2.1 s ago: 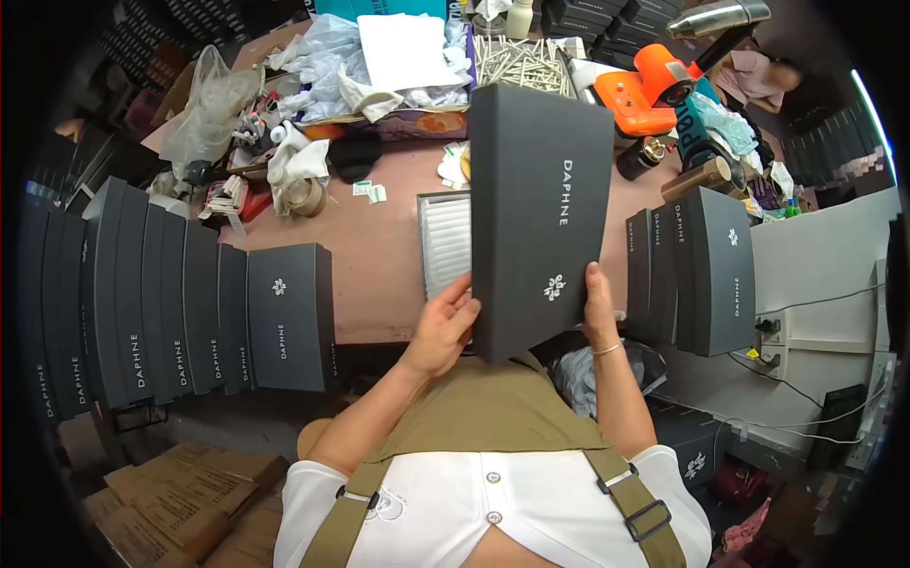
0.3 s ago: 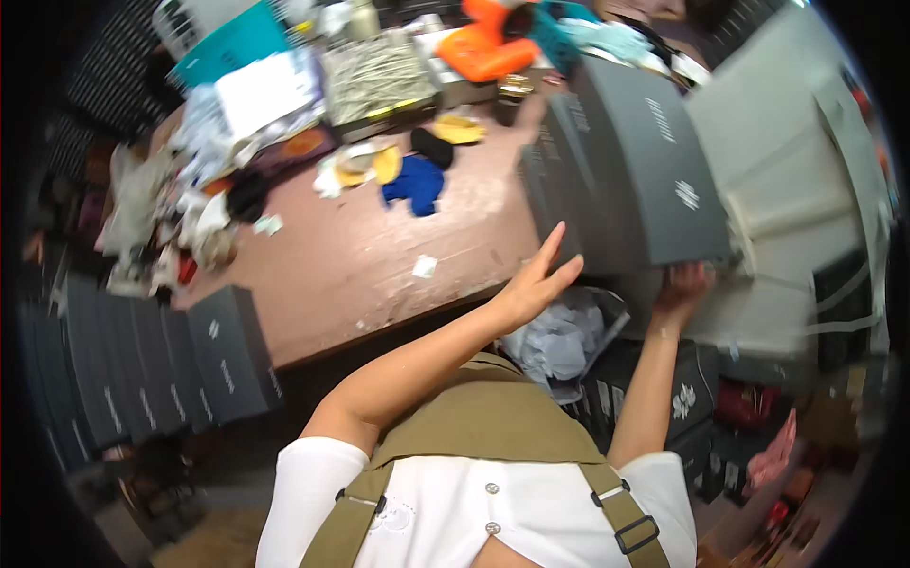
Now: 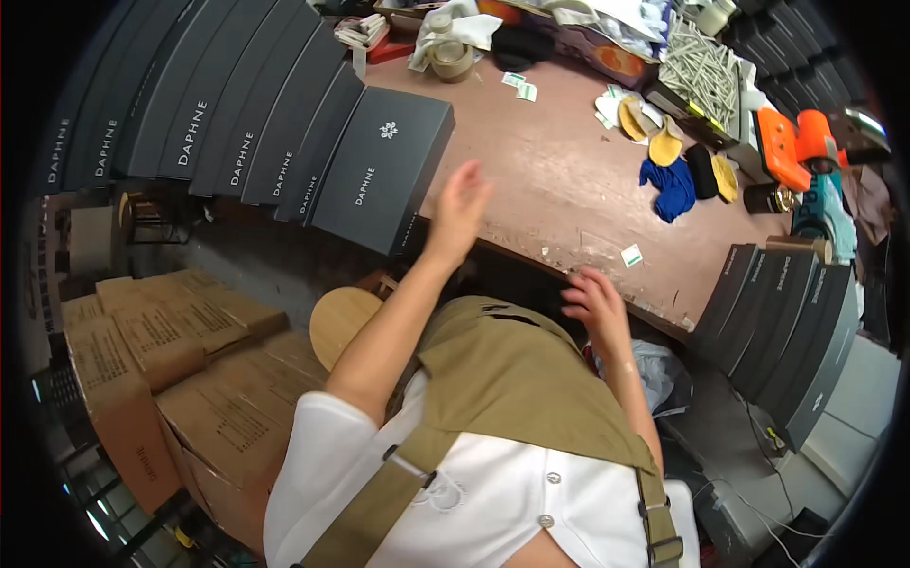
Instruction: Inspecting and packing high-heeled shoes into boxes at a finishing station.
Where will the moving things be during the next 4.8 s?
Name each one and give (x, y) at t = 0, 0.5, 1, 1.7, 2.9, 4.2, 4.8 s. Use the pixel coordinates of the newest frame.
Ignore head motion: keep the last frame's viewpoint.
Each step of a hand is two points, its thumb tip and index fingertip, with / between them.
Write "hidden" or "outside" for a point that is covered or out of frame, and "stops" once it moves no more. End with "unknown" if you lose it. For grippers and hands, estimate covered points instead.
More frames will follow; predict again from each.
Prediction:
dark grey DAPHNE shoebox lid: (378, 168) (445, 173) (582, 183) (479, 127) stops
dark grey shoebox base: (395, 192) (450, 196) (572, 202) (587, 181) stops
white ribbed foam sheet: hidden hidden hidden (576, 176) (657, 199) (672, 173) (682, 163)
white shoe dust bag: hidden hidden hidden hidden (605, 139) (673, 224) (673, 224)
left hand: (489, 185)/(478, 163) (411, 207)/(407, 196) (512, 173)/(502, 171) (604, 184)/(619, 158) (555, 219)/(563, 198) (483, 235)/(493, 223) (535, 184)/(520, 154)
right hand: (589, 281)/(580, 269) (472, 199)/(492, 196) (631, 199)/(614, 208) (557, 255)/(555, 226) (597, 164)/(606, 133) (602, 239)/(628, 208) (591, 235)/(605, 218)

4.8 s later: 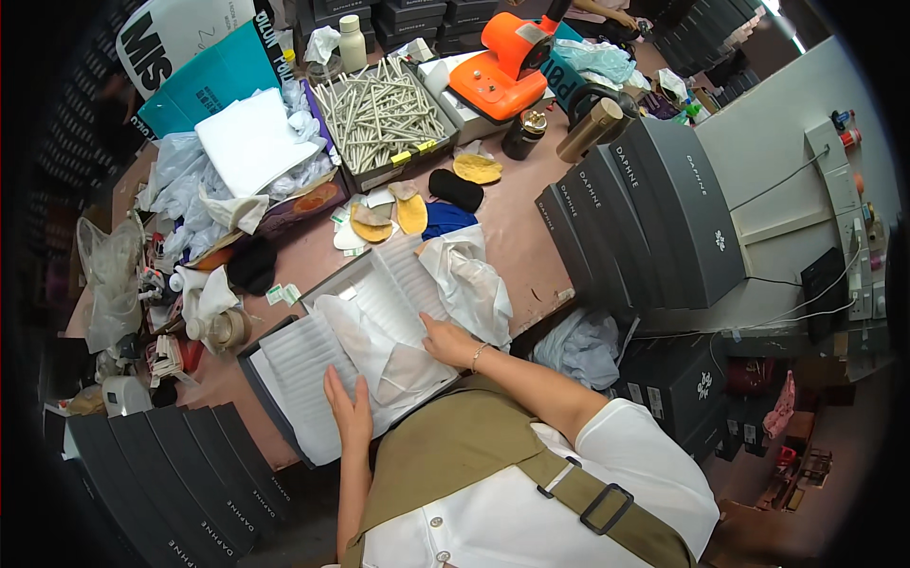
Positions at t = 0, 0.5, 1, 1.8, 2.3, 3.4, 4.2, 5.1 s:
white ribbed foam sheet: (405, 291) (397, 301) (378, 312) stops
white shoe dust bag: (381, 352) (370, 340) (351, 342) (336, 374) (269, 375) (351, 319) stops
white shoe dust bag: (468, 284) (468, 284) (468, 284) (468, 284) (468, 284) (460, 278) (423, 304) (215, 367)
beige patent high-heeled shoe: hidden hidden hidden hidden (433, 324) (391, 346) (361, 324) (361, 324)
left hand: (357, 377)/(329, 364) (336, 374)/(335, 348) (345, 369)/(319, 352) (248, 381)/(273, 351) (206, 410)/(216, 377) (376, 347)/(360, 326) (397, 354)/(406, 337) (218, 415)/(211, 408)
right hand: (429, 344)/(425, 316) (432, 304)/(414, 296) (376, 361)/(374, 328) (393, 346)/(379, 317) (480, 308)/(466, 295) (458, 294)/(466, 269) (439, 309)/(436, 299) (455, 301)/(449, 308)

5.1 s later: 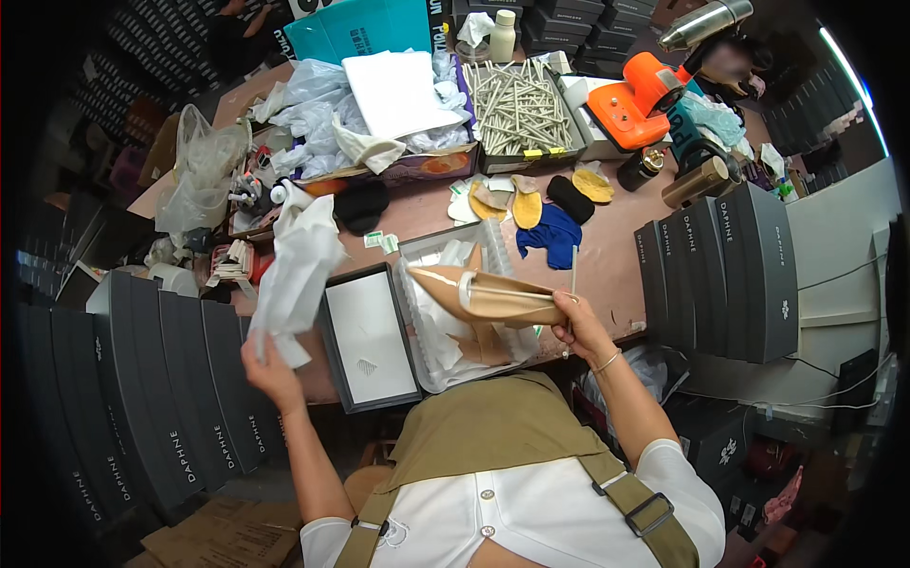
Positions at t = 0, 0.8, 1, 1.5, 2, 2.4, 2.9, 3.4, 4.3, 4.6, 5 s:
white shoe dust bag: (294, 284) (353, 340) stops
beige patent high-heeled shoe: (491, 298) (418, 292) (423, 294) (425, 314) (455, 357) (424, 359) (410, 355) (439, 338) (448, 362) (453, 367) (452, 377)
paper shoe support stick: (509, 291) (438, 309) (442, 302) hidden hidden hidden hidden hidden hidden hidden hidden
white toe insert: hidden hidden hidden hidden hidden (404, 343) (443, 278) (451, 274) stops
crumpled tissue stuffing: (466, 291) (422, 283) (420, 277) (407, 286) (429, 325) (432, 259) stops
left hand: (280, 330)/(273, 321) (419, 297)/(399, 277) (424, 296)/(398, 286) (382, 309)/(413, 288) (414, 347)/(434, 331) (386, 356)/(406, 338) (369, 354)/(387, 333) (409, 345)/(393, 308) (391, 281)/(411, 291) (390, 287)/(412, 295) (395, 294)/(414, 305)
right hand: (556, 294)/(545, 300) (448, 333)/(457, 317) (466, 327)/(477, 319) (440, 264)/(431, 248) (434, 337)/(433, 329) (430, 344)/(425, 336) (450, 299)/(437, 270) (416, 340)/(398, 289) (446, 361)/(425, 343) (418, 336)/(419, 319) (422, 345)/(419, 321)

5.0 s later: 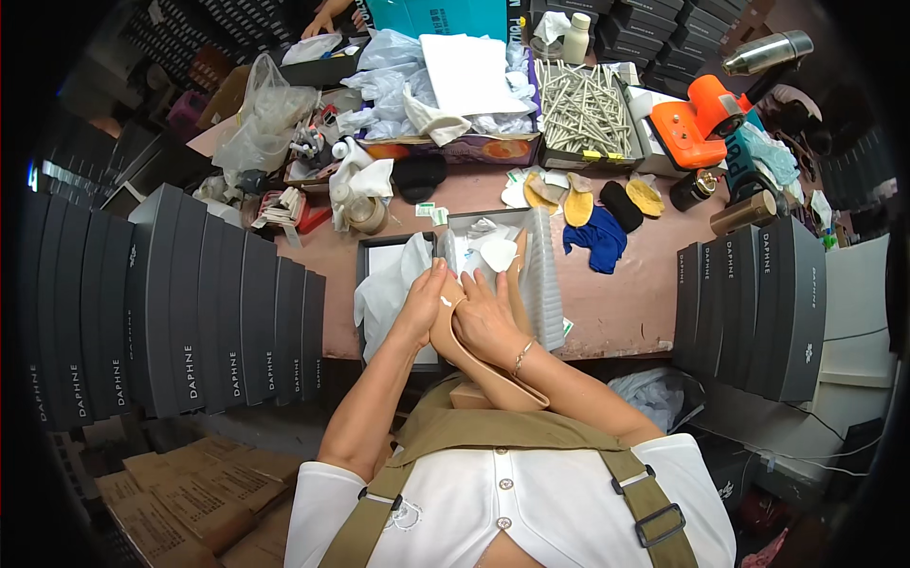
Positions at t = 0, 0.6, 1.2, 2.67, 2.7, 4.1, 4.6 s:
beige patent high-heeled shoe: (515, 284) (515, 284) (515, 284) (515, 284) (515, 284) (509, 282) (487, 298)
beige patent high-heeled shoe: (476, 352) (472, 331) (463, 322) (466, 319) (466, 316) (419, 294) (418, 264)
white toe insert: (498, 253) (498, 253) (449, 304) hidden hidden hidden hidden
crumpled tissue stuffing: (485, 231) (485, 231) (485, 231) hidden hidden (421, 272) (412, 269)
left hand: (438, 259)/(454, 274) (429, 282)/(447, 277) (419, 298)/(453, 291) (446, 300)/(443, 294) (446, 301)/(442, 295) (396, 286)/(370, 270) (456, 262)/(485, 263)
right hand: (454, 314)/(456, 292) (478, 343)/(459, 327) (472, 328)/(464, 321) (450, 287)/(439, 266) (449, 285)/(437, 263) (488, 309)/(507, 254) (495, 298)/(499, 271)

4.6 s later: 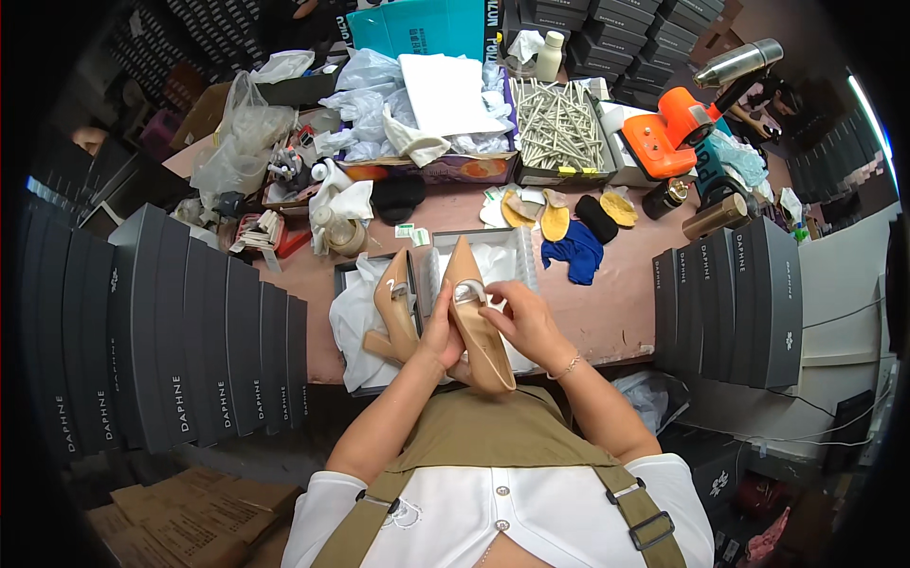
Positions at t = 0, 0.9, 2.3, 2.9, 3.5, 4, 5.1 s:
beige patent high-heeled shoe: (476, 315) (449, 335) (481, 322) (457, 325) (457, 358) (467, 364) (450, 334)
white toe insert: hidden (437, 326) (507, 273) (507, 273) (507, 273) (507, 273) (448, 335)
crumpled tissue stuffing: (468, 293) (464, 273) stops
left hand: (442, 282)/(470, 282) (403, 317)/(435, 310) (428, 347)/(411, 296) (391, 246)/(412, 259) (415, 280)/(434, 293) (416, 285)/(436, 295) (402, 315)/(443, 307)
right hand: (484, 316)/(486, 288) (461, 338)/(440, 323) (441, 318)/(422, 271) (489, 358)/(465, 317) (432, 320)/(432, 293) (437, 334)/(436, 307) (463, 334)/(459, 320)

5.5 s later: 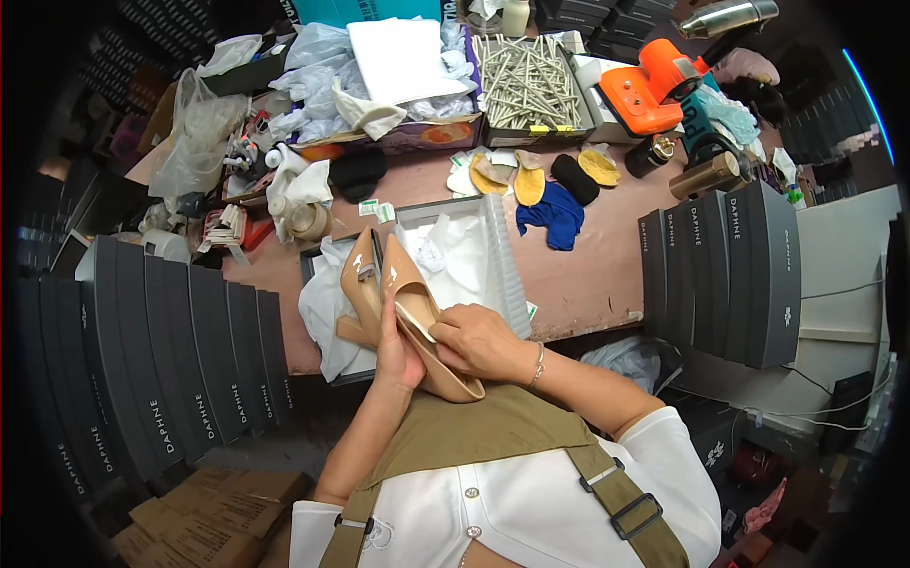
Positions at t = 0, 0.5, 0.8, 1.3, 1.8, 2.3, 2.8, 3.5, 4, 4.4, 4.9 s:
beige patent high-heeled shoe: (424, 319) (413, 334) (397, 337) (421, 325) (398, 339) (418, 325) (421, 325) (449, 282) (462, 284) (461, 295) (459, 285)
beige patent high-heeled shoe: (361, 287) (361, 287) (361, 287) (361, 287) (361, 287) (361, 287) (361, 287) (366, 295) (369, 298) (395, 299) (371, 299)
white toe insert: (421, 325) (396, 314) (376, 321) hidden hidden hidden hidden hidden hidden hidden hidden
crumpled tissue stuffing: (367, 271) (367, 271) (367, 271) (367, 271) (367, 271) (367, 271) (367, 271) (368, 273) (376, 271) (398, 277) (376, 249)
crumpled tissue stuffing: (431, 256) (431, 256) (420, 268) (404, 309) (383, 318) (406, 304) (413, 304) (452, 265) (463, 258) (462, 269) (457, 242)
left hand: (384, 293)/(412, 285) (380, 306)/(406, 299) (369, 322)/(395, 314) (379, 300)/(407, 289) (375, 323)/(402, 319) (391, 307)/(420, 305) (397, 303)/(423, 295) (380, 314)/(347, 299) (373, 335)/(356, 299) (383, 338)/(377, 301) (362, 346)/(360, 294)
right hand: (442, 351)/(445, 339) (407, 342)/(410, 336) (409, 292)/(421, 279) (415, 318)/(410, 307) (433, 261)/(439, 243) (432, 281)/(438, 267) (429, 315)/(430, 284) (452, 276)/(471, 241) (476, 322)/(491, 274) (483, 325)/(495, 276) (499, 317)/(468, 283)

